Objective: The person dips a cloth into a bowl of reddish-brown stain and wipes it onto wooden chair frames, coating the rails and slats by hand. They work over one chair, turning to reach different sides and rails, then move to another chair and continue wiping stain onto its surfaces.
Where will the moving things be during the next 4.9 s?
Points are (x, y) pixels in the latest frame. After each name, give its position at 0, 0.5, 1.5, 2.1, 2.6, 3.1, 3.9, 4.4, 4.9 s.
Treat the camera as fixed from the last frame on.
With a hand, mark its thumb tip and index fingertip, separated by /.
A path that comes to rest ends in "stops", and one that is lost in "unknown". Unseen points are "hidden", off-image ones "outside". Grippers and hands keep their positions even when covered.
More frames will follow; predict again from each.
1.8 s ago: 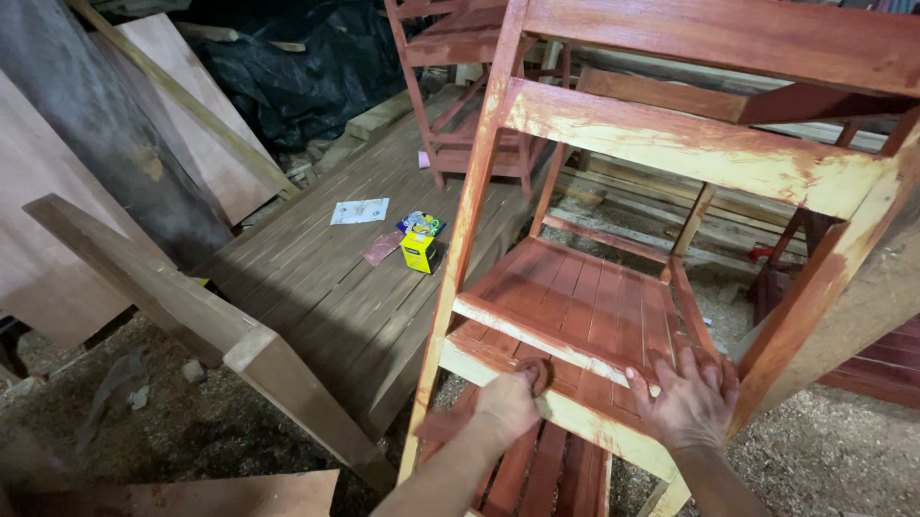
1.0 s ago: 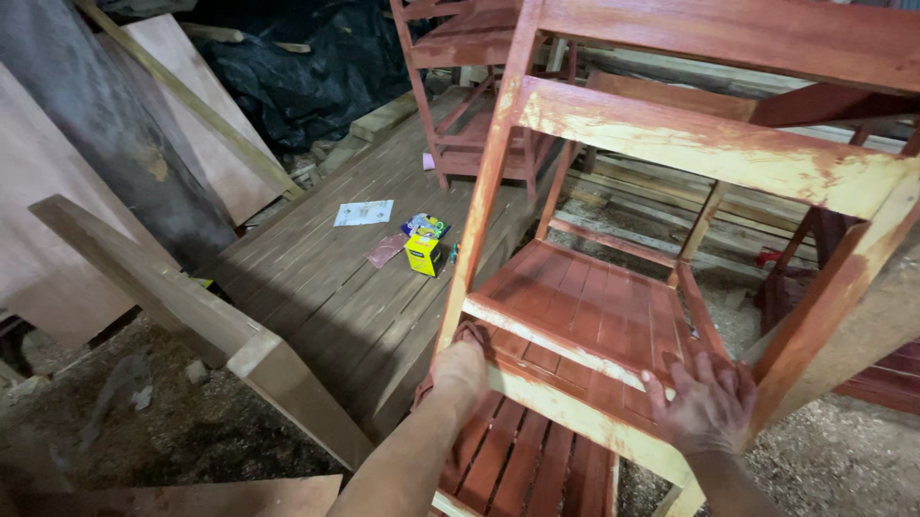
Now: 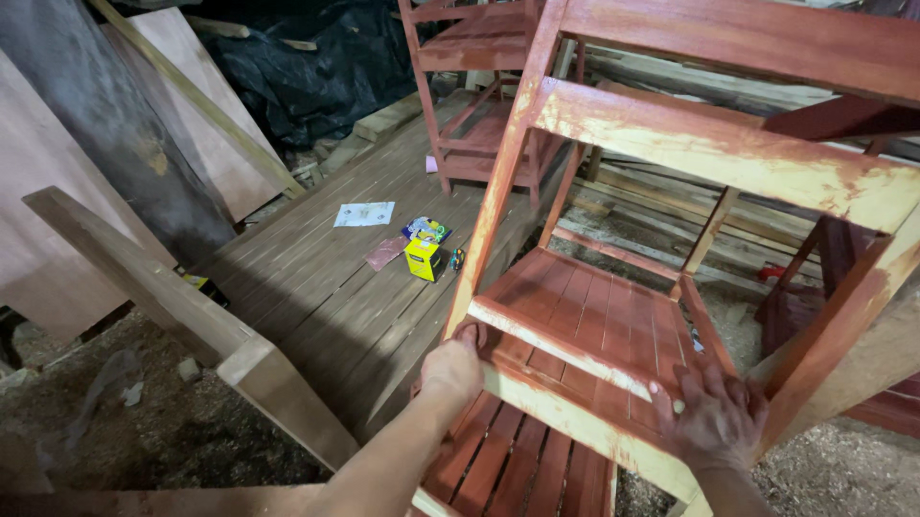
stain-soaked reddish-brown cloth: (464, 337) (470, 329) (480, 341) (524, 370) (516, 370) (518, 371) (525, 372) (469, 340) (471, 348)
left hand: (469, 348)/(466, 332) (475, 336)/(476, 330) (489, 362)/(486, 348) (522, 387)/(521, 371) (518, 388)/(515, 376) (518, 390)/(516, 378) (531, 391)/(525, 379) (479, 366)/(468, 342) (483, 354)/(478, 334)
right hand: (656, 390)/(681, 367) (663, 384)/(678, 374) (652, 373)/(669, 372) (645, 373)/(663, 373) (643, 373)/(663, 377) (638, 378)/(662, 379) (638, 380)/(664, 379) (644, 375)/(669, 377) (649, 376)/(673, 376)

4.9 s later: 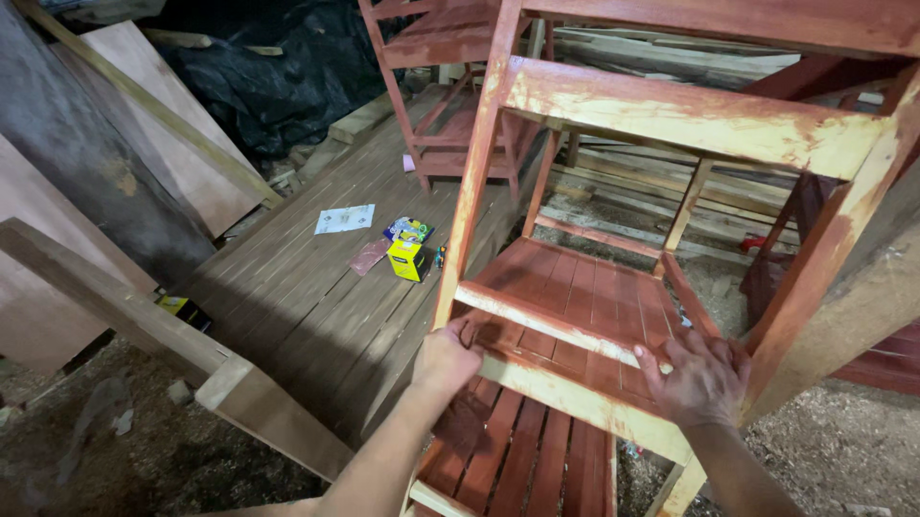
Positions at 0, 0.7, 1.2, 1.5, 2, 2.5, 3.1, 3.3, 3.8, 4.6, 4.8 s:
stain-soaked reddish-brown cloth: (464, 342) (495, 334) (551, 368) (495, 346) (523, 350) (477, 332) (642, 408) (635, 401) (480, 336) (486, 303) (400, 260)
partly stained wooden slatted chair frame: (594, 276) (596, 276) (593, 279) (593, 278) (595, 277) (596, 278) (591, 277) (593, 276) (594, 277) (568, 265) (557, 259)
left hand: (476, 346)/(470, 327) (531, 340)/(513, 329) (549, 392)/(549, 384) (495, 360)/(496, 357) (527, 369)/(526, 365) (483, 350)/(484, 346) (664, 438)/(665, 436) (655, 434)/(659, 429) (482, 339)/(479, 331) (489, 319)/(490, 299) (404, 275)/(406, 257)
right hand: (640, 354)/(664, 352) (644, 352)/(669, 356) (638, 358)/(664, 360) (636, 356)/(664, 355) (635, 357)/(661, 357) (637, 353)/(659, 354) (647, 341)/(653, 346) (646, 338)/(654, 343) (647, 337)/(656, 341) (630, 334)/(644, 340) (624, 333)/(638, 344)

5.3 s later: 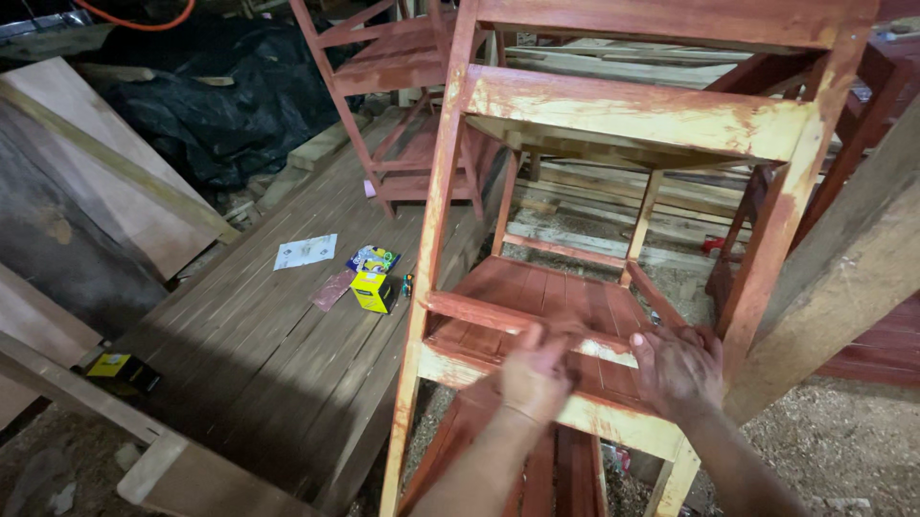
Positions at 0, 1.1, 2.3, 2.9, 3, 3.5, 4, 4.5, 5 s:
stain-soaked reddish-brown cloth: (553, 345) (473, 340) (597, 349) (544, 326) (544, 326) (566, 352) (659, 388) (669, 387) (533, 362)
partly stained wooden slatted chair frame: (561, 284) (568, 289) (573, 290) stops
left hand: (549, 358)/(568, 336) (505, 328)/(494, 305) (595, 372)/(602, 337) (533, 351)/(543, 318) (533, 351)/(543, 322) (569, 373)/(571, 342) (642, 413)/(664, 394) (674, 407)/(687, 382) (529, 367)/(537, 354)
right hand: (638, 338)/(641, 349) (627, 349)/(631, 352) (634, 341)/(637, 347) (658, 324)/(654, 327) (669, 324)/(652, 326) (649, 303)/(625, 315) (656, 292)/(624, 318) (649, 293)/(616, 323) (644, 294)/(613, 321)

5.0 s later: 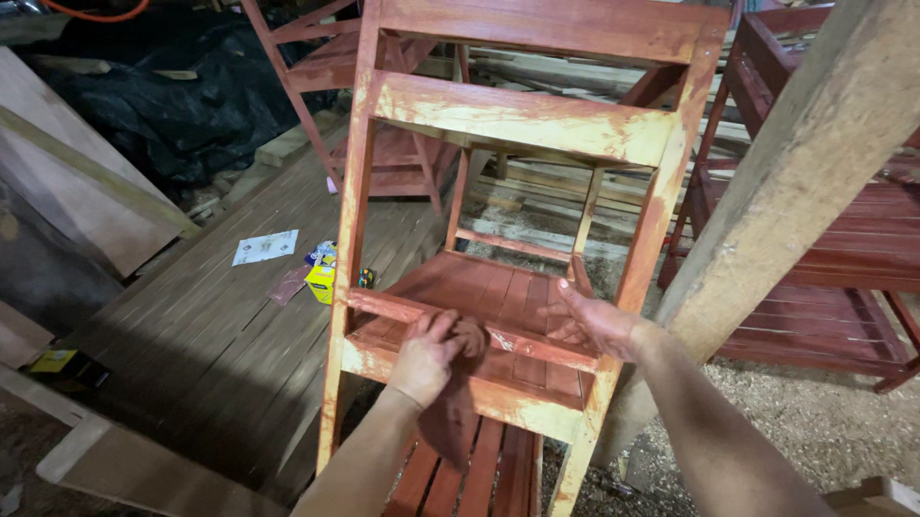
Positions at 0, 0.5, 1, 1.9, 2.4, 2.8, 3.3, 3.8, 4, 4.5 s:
stain-soaked reddish-brown cloth: (460, 352) (546, 366) (514, 371) (445, 327) (420, 268) (422, 353) (411, 369) (340, 304) (366, 304) (529, 358)
left hand: (455, 357)/(465, 344) (558, 402)/(568, 376) (502, 386)/(507, 362) (435, 358)/(449, 328) (386, 245)/(391, 213) (436, 354)/(402, 326) (396, 366)/(403, 337) (375, 301)/(330, 288) (394, 310)/(362, 287) (532, 377)/(545, 343)
right hand: (564, 280)/(541, 309) (559, 279)/(539, 307) (563, 280)/(544, 312) (564, 287)/(549, 323) (565, 293)/(549, 322) (567, 293)/(553, 325) (559, 301)/(553, 327) (555, 313)/(552, 335) (557, 311)/(554, 335) (565, 293)/(549, 322)

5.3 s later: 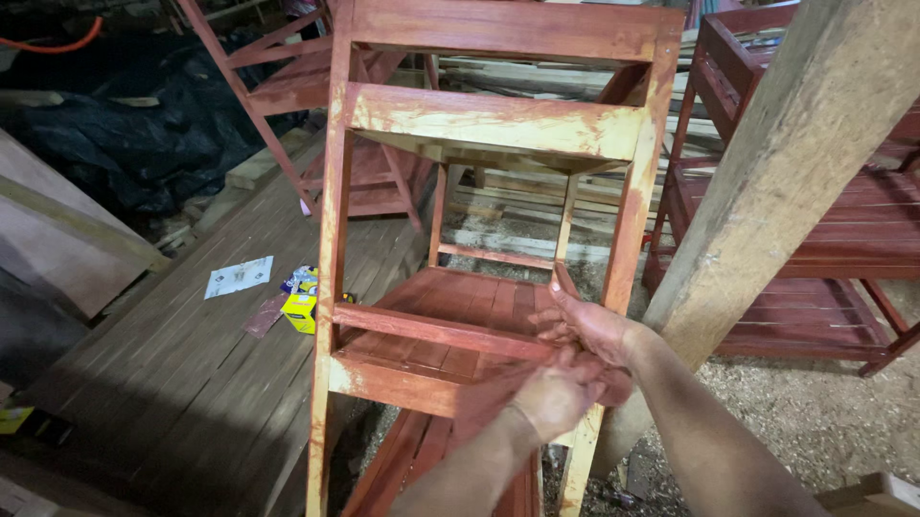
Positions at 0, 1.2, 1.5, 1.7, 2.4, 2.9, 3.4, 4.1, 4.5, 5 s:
stain-soaked reddish-brown cloth: (575, 379) (430, 336) (396, 308) (387, 313) (411, 339) (344, 329) (350, 338) (449, 378) (352, 357) (389, 356)
left hand: (590, 391)/(598, 377) (417, 346)/(432, 315) (392, 276)/(378, 243) (357, 282)/(332, 257) (428, 372)/(407, 325) (348, 337)/(304, 323) (367, 356)/(312, 341) (441, 409)/(448, 359) (336, 389)/(332, 345) (399, 387)/(381, 357)
right hand: (555, 282)/(532, 322) (553, 290)/(537, 322) (552, 291)/(538, 324) (551, 292)/(535, 326) (553, 295)/(546, 322) (544, 312)/(547, 324) (538, 326)/(546, 333) (549, 330)/(551, 333) (547, 331)/(552, 330) (558, 323)/(556, 325)

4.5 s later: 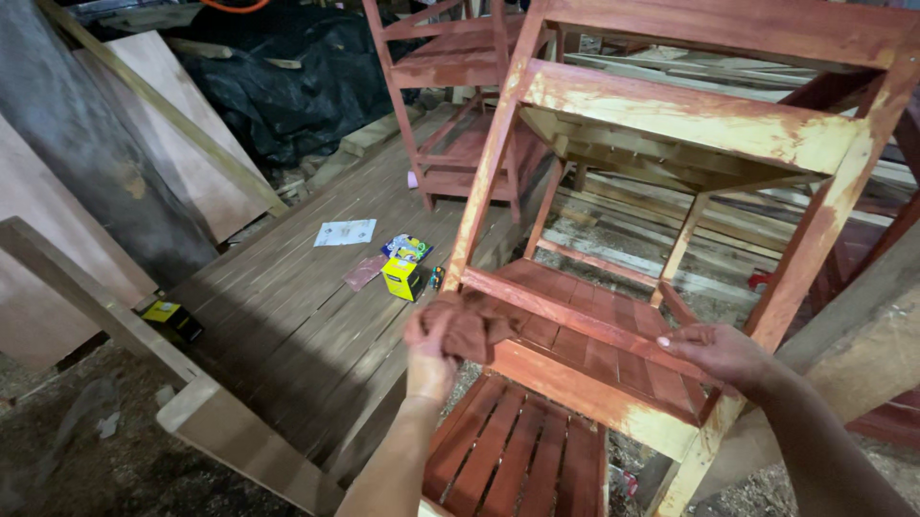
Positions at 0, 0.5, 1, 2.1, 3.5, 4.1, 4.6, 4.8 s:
stain-soaked reddish-brown cloth: (463, 326) (494, 334) (716, 434) (710, 447) (652, 409) (583, 393) (487, 335) (500, 348)
left hand: (442, 352)/(448, 311) (497, 365)/(486, 333) (715, 472)/(737, 451) (701, 487)/(723, 483) (656, 451)/(665, 422) (572, 408)/(588, 401) (480, 347)/(482, 320) (508, 362)/(499, 331)
right hand: (663, 346)/(665, 347) (673, 342)/(668, 343) (665, 342)/(661, 341) (665, 336)/(663, 337) (667, 330)/(667, 331) (673, 328)/(670, 332) (673, 332)/(672, 336) (670, 335)/(669, 341)

